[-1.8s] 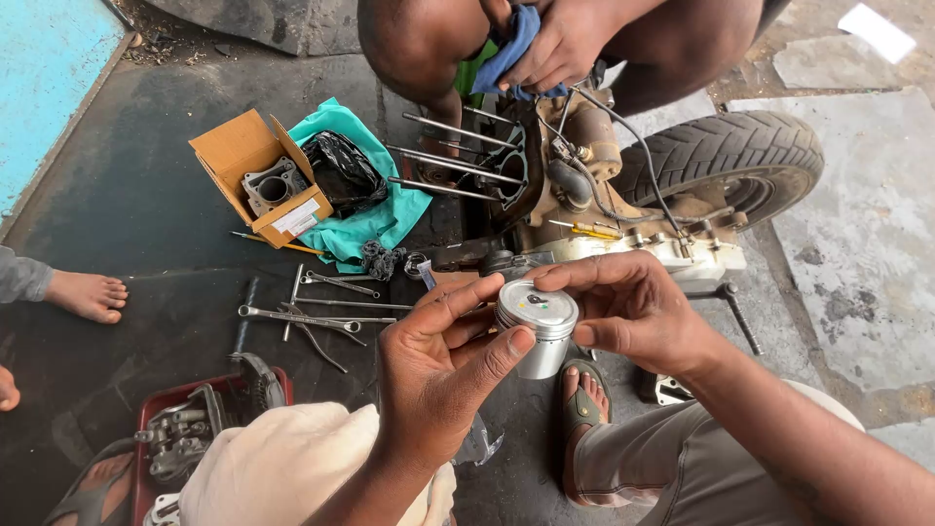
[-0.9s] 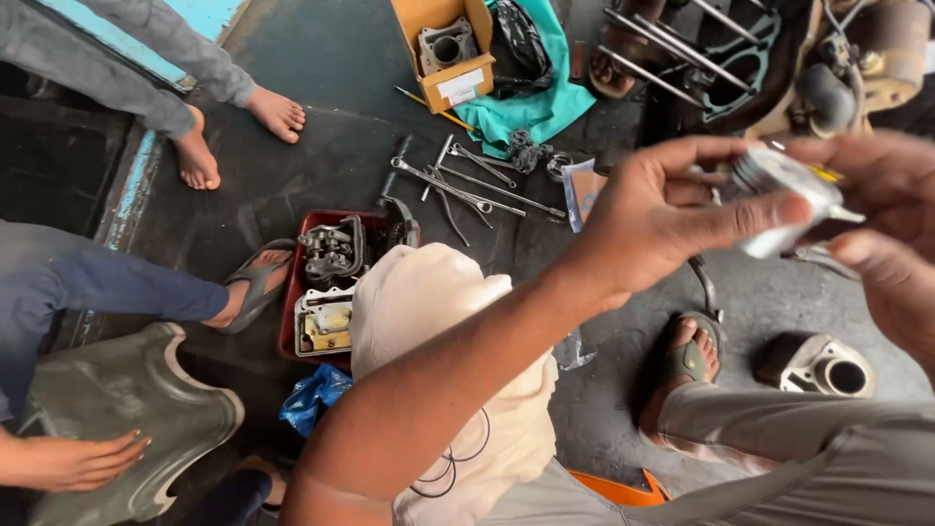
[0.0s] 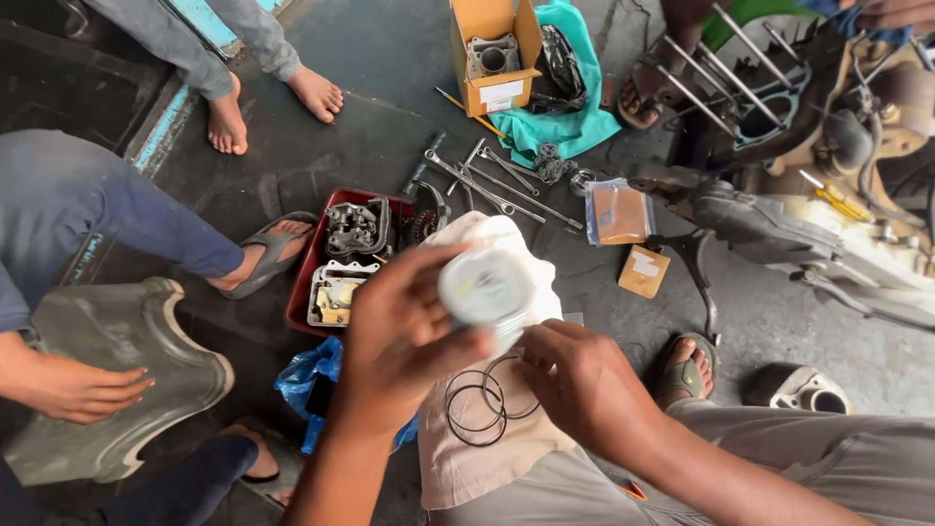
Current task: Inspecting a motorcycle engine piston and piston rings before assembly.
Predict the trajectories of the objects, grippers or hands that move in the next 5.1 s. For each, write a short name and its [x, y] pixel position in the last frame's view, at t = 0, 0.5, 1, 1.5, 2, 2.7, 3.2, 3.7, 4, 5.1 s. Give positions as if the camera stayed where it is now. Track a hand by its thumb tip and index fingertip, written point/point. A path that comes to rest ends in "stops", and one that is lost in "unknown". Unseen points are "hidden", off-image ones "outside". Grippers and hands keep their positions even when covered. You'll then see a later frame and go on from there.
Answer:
silver piston: [489, 297] [419, 421] [418, 426] [422, 420] [484, 506] [497, 506] [499, 502] [497, 502] [473, 493] [748, 207]
thin silver piston ring: [511, 386] [513, 367] [472, 392] [472, 392] [463, 395] [472, 396] [482, 395] [489, 378] [548, 332] [839, 231]
black piston ring: [473, 400] [473, 400] [464, 433] [462, 447] [462, 447] [462, 447] [462, 447] [462, 447] [462, 447] hidden
black piston ring: [476, 416] [476, 416] [506, 462] [509, 482] [509, 482] [509, 482] [509, 482] [509, 482] [509, 482] hidden
left hand: [484, 356]/[478, 255] [408, 456]/[407, 377] [408, 461]/[410, 386] [415, 460]/[417, 384] outside/[474, 466] outside/[505, 466] outside/[499, 461] outside/[498, 462] [449, 518]/[473, 464] [750, 208]/[735, 185]
right hand: [519, 372]/[518, 348] [519, 355]/[508, 346] [518, 455]/[508, 442] [532, 433]/[520, 399] [468, 386]/[456, 378] [458, 400]/[448, 397] [468, 396]/[453, 393] [472, 383]/[455, 376] [579, 319]/[565, 316] [910, 239]/[897, 229]

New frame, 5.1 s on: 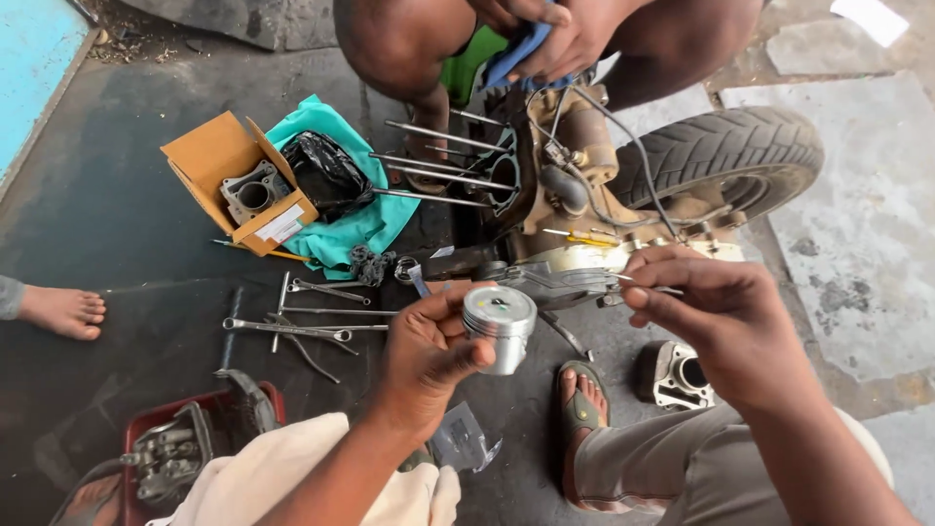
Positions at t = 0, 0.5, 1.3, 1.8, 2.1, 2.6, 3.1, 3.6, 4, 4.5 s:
silver piston: [498, 327] [499, 329] [512, 350] [545, 385] [543, 383] [518, 359] stops
thin silver piston ring: [596, 289] [604, 332] [604, 348] [564, 385] [565, 382] [530, 357] [530, 361] [539, 362] [533, 364] [539, 359]
left hand: [485, 353]/[492, 290] [474, 344]/[513, 319] [488, 372]/[514, 335] [558, 425]/[537, 340] [556, 423]/[537, 342] [540, 394]/[511, 323] [535, 395]/[505, 325] [529, 406]/[506, 344] [529, 411]/[501, 342] [532, 403]/[512, 356]
right hand: [635, 302]/[625, 291] [644, 319]/[623, 307] [651, 324]/[629, 318] [581, 355]/[561, 350] [583, 349]/[562, 345] [611, 360]/[606, 345] [550, 414]/[549, 389] [563, 413]/[556, 391] [558, 417]/[552, 396] [564, 412]/[556, 391]

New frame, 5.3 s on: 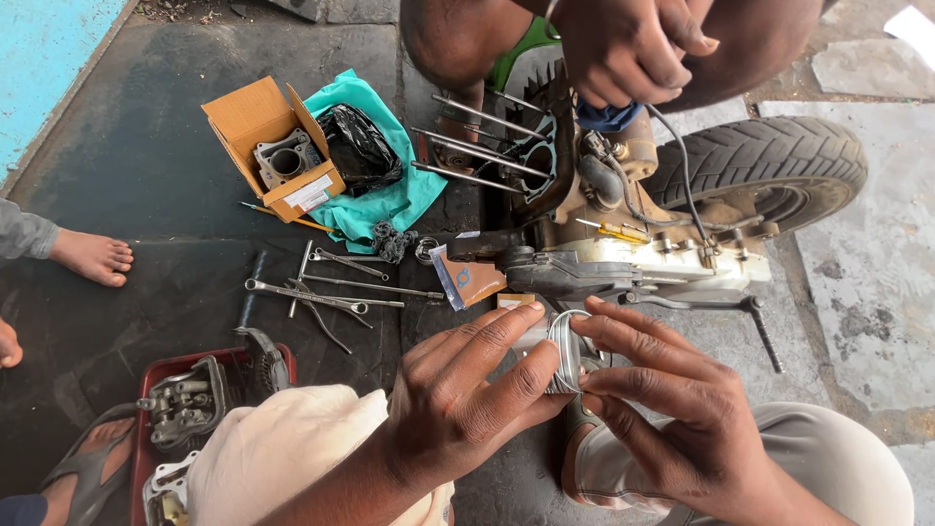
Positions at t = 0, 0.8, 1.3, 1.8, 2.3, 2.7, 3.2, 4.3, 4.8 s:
silver piston: [552, 351] [554, 356] [541, 343] [547, 355] [545, 357] [544, 357] [544, 350] [521, 317] [526, 318]
thin silver piston ring: [568, 351] [568, 353] [547, 337] [552, 339] [550, 341] [551, 339] [549, 333] [528, 314] [532, 315]
left hand: [570, 395]/[546, 349] [574, 402]/[552, 343] [555, 390]/[532, 308] [539, 358]/[536, 315] [525, 353]/[549, 314] [532, 361]/[543, 319] [543, 356]/[536, 313] [557, 362]/[506, 287] [558, 351]/[509, 285]
right hand: [588, 407]/[585, 382] [594, 405]/[586, 385] [570, 419]/[583, 345] [574, 389]/[597, 337] [572, 395]/[606, 346] [564, 399]/[601, 352] [562, 392]/[598, 362] [551, 416]/[560, 355] [540, 417]/[546, 359]

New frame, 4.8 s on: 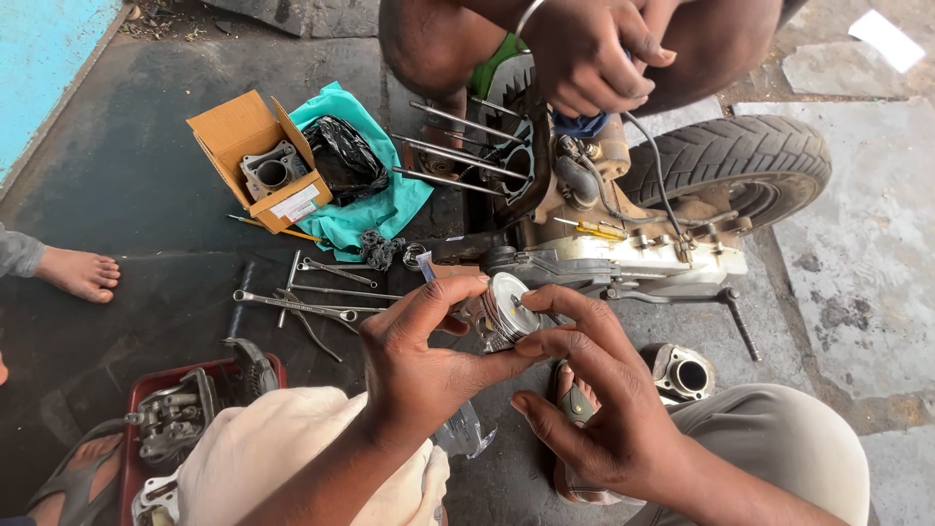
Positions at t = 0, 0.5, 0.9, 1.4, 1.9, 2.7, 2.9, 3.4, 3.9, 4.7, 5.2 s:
silver piston: [504, 311] [505, 312] [503, 313] [509, 320] [521, 327] [523, 315] [523, 316] [522, 315] [508, 301] [529, 313] [532, 316]
thin silver piston ring: [510, 308] [512, 309] [512, 310] [517, 317] [532, 325] [536, 314] [536, 314] [534, 313] [511, 284] [534, 298] [536, 302]
left hand: [537, 343]/[486, 280] [529, 338]/[492, 287] [529, 345]/[496, 291] [527, 352]/[501, 296] [543, 359]/[511, 310] [547, 357]/[527, 304] [545, 355]/[522, 300] [548, 359]/[524, 304] [492, 295]/[484, 272] [511, 330]/[511, 278] [544, 359]/[507, 289]
right hand: [521, 408]/[524, 351] [514, 401]/[520, 345] [513, 402]/[523, 343] [517, 406]/[528, 353] [537, 376]/[535, 281] [540, 358]/[535, 278] [538, 356]/[536, 282] [539, 361]/[543, 282] [554, 342]/[554, 267] [549, 351]/[554, 286] [571, 335]/[551, 286]

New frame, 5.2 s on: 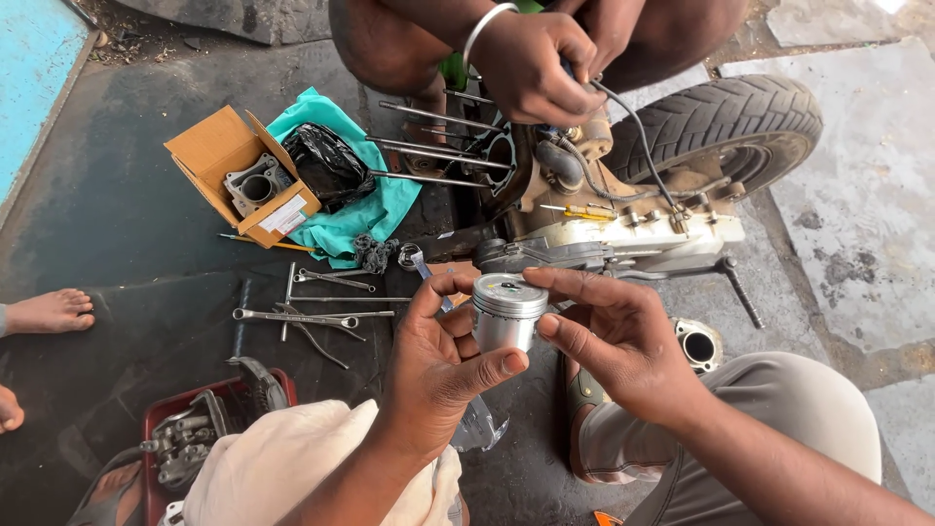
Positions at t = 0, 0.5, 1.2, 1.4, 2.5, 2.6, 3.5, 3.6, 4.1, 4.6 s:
left hand: [518, 358]/[481, 287] [525, 367]/[477, 289] [529, 373]/[473, 302] [526, 373]/[473, 304] [524, 359]/[471, 297] [522, 359]/[470, 294] [492, 349]/[472, 281] [491, 349]/[473, 279] [499, 351]/[463, 280] [513, 350]/[465, 286]
right hand: [549, 328]/[527, 279] [555, 313]/[527, 272] [558, 318]/[523, 276] [555, 318]/[521, 275] [539, 315]/[524, 262] [542, 318]/[524, 260] [555, 322]/[541, 270] [554, 325]/[542, 273] [539, 353]/[554, 335] [531, 341]/[534, 324]

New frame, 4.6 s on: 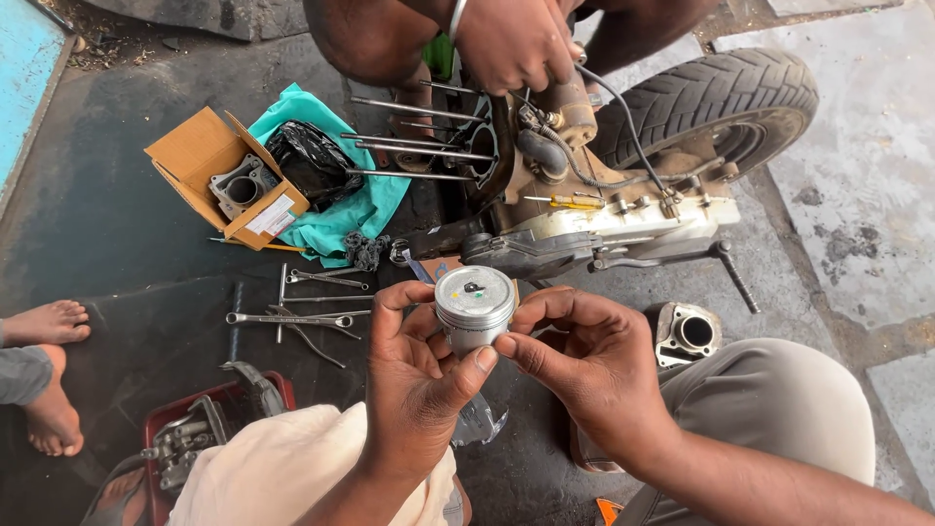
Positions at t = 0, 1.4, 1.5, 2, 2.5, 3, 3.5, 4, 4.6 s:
left hand: [489, 355]/[439, 291] [484, 344]/[431, 287] [485, 344]/[434, 287] [483, 347]/[432, 287] [467, 357]/[437, 286] [466, 361]/[453, 288] [487, 357]/[445, 287] stops
right hand: [507, 345]/[511, 326] [500, 335]/[501, 321] [499, 336]/[500, 319] [501, 339]/[502, 322] [500, 348]/[509, 334] [536, 320]/[539, 303] [526, 324]/[523, 301] [528, 311]/[522, 295] [525, 311]/[522, 293]

